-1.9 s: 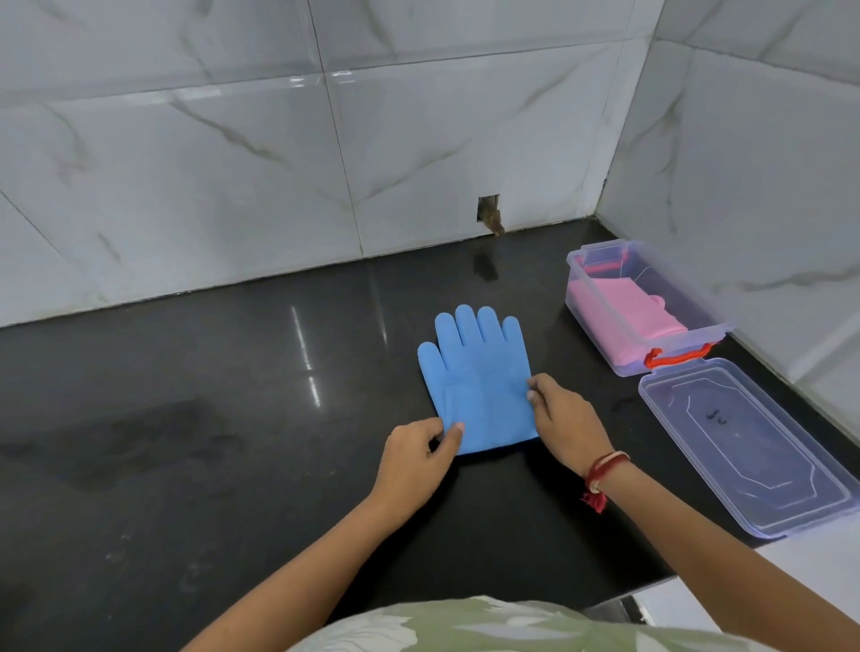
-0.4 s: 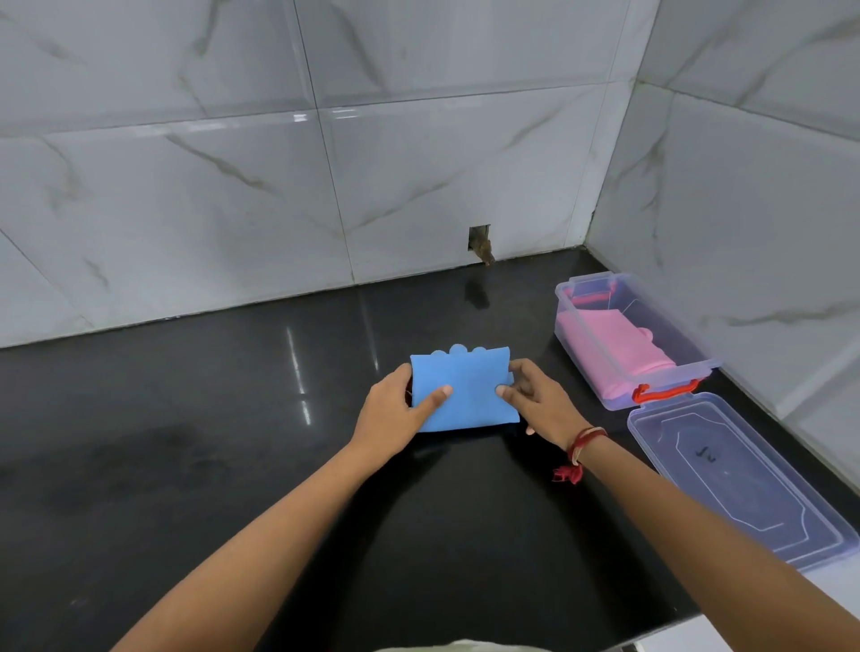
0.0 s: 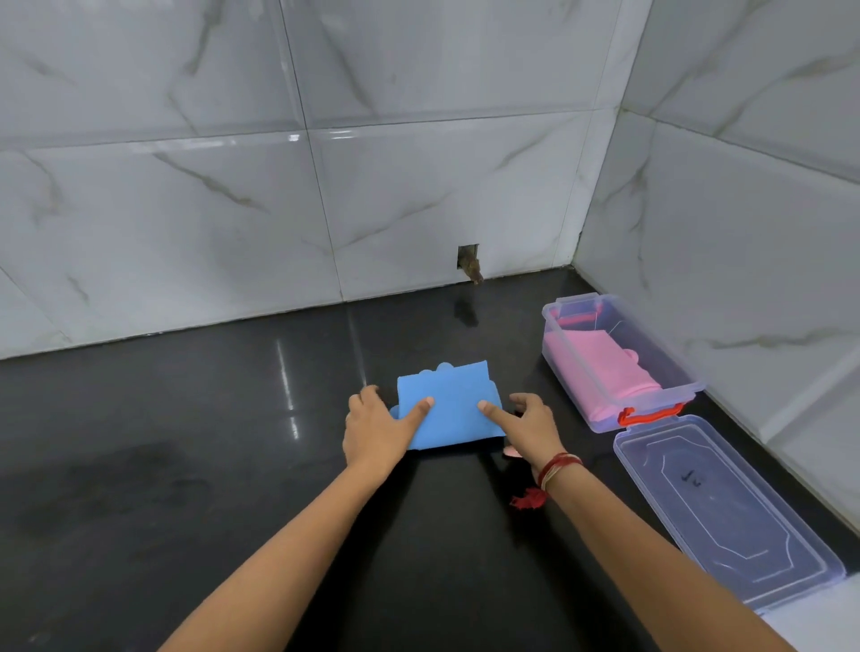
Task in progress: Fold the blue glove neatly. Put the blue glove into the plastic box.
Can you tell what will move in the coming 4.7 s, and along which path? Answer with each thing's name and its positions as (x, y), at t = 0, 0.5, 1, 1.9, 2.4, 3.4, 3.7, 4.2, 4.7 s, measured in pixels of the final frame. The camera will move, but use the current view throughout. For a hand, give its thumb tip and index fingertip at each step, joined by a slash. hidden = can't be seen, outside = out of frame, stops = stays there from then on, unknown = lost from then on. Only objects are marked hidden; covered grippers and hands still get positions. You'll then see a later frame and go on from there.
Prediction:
blue rubber glove: (449, 406) (452, 418) (439, 407) (454, 417) (505, 365) (624, 325) (614, 338) (602, 358) (607, 333)
left hand: (428, 398)/(382, 394) (427, 409)/(397, 363) (479, 450)/(463, 392) (452, 442)/(457, 388) (431, 337)/(406, 328) (608, 298)/(608, 301) (601, 302)/(603, 304) (588, 321)/(595, 311) (599, 348)/(595, 341)
right hand: (480, 400)/(507, 394) (466, 409)/(504, 393) (477, 405)/(492, 375) (452, 406)/(456, 410) (527, 368)/(522, 339) (650, 333)/(662, 322) (636, 342)/(647, 336) (636, 363)/(641, 346) (604, 370)/(610, 338)

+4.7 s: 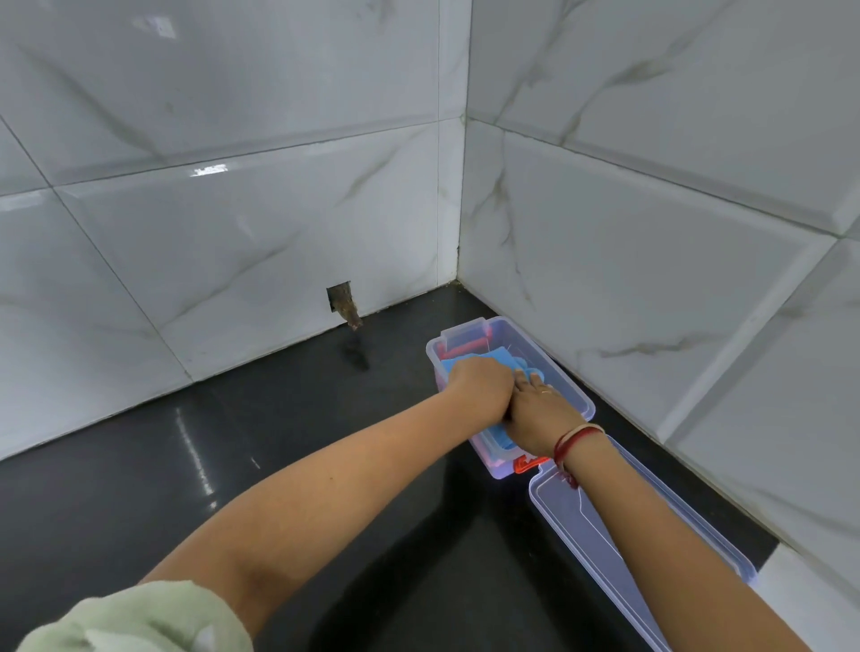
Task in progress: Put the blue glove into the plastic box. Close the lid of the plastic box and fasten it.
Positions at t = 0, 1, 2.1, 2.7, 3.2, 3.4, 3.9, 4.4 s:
blue rubber glove: (500, 366) (505, 383) stops
clear plastic lid: (605, 548) (637, 548) (487, 572) (504, 369) (508, 376) stops
left hand: (495, 385)/(491, 375) (585, 571)/(600, 521) (461, 447)/(413, 454) (439, 322)/(439, 339) (444, 330)/(441, 349) (446, 331)/(442, 347) (454, 336)/(436, 349) (459, 343)/(447, 338)
right hand: (505, 407)/(505, 367) (620, 548)/(596, 511) (522, 534)/(539, 543) (556, 335)/(557, 353) (559, 346)/(573, 375) (560, 352)/(567, 382) (556, 356)/(548, 370) (557, 360)/(549, 337)

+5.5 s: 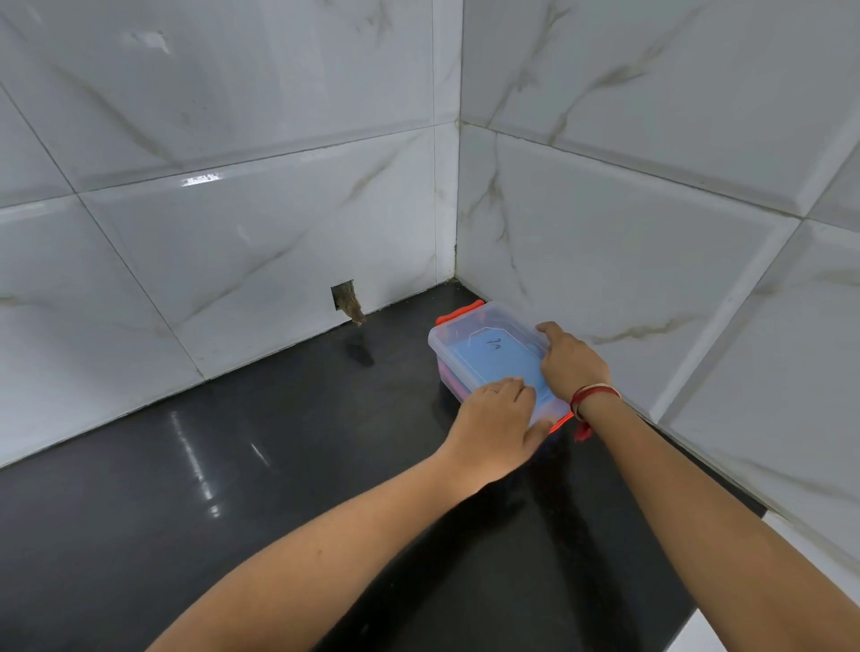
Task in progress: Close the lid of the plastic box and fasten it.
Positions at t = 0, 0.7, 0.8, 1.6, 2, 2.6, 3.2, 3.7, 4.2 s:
clear plastic lid: (501, 360) (505, 362) (506, 362) (506, 360) (504, 359) (514, 366) (520, 356) (533, 346) (531, 345)
clear plastic box with red latches: (494, 379) (494, 379) (494, 379) (494, 379) (494, 379) (494, 379) (519, 382) (532, 368) (530, 370)
left hand: (550, 413)/(527, 386) (499, 440)/(525, 390) (498, 446)/(519, 397) (566, 415)/(537, 372) (566, 415)/(529, 405) (508, 365)/(483, 341) (504, 364)/(467, 328) (521, 348)/(484, 317) (512, 349)/(469, 318)
right hand: (557, 350)/(541, 325) (552, 350)/(537, 326) (553, 347)/(539, 330) (601, 370)/(554, 357) (582, 403)/(560, 384) (559, 374)/(555, 357) (505, 386)/(512, 352) (526, 366)/(528, 336) (538, 351)/(543, 328)

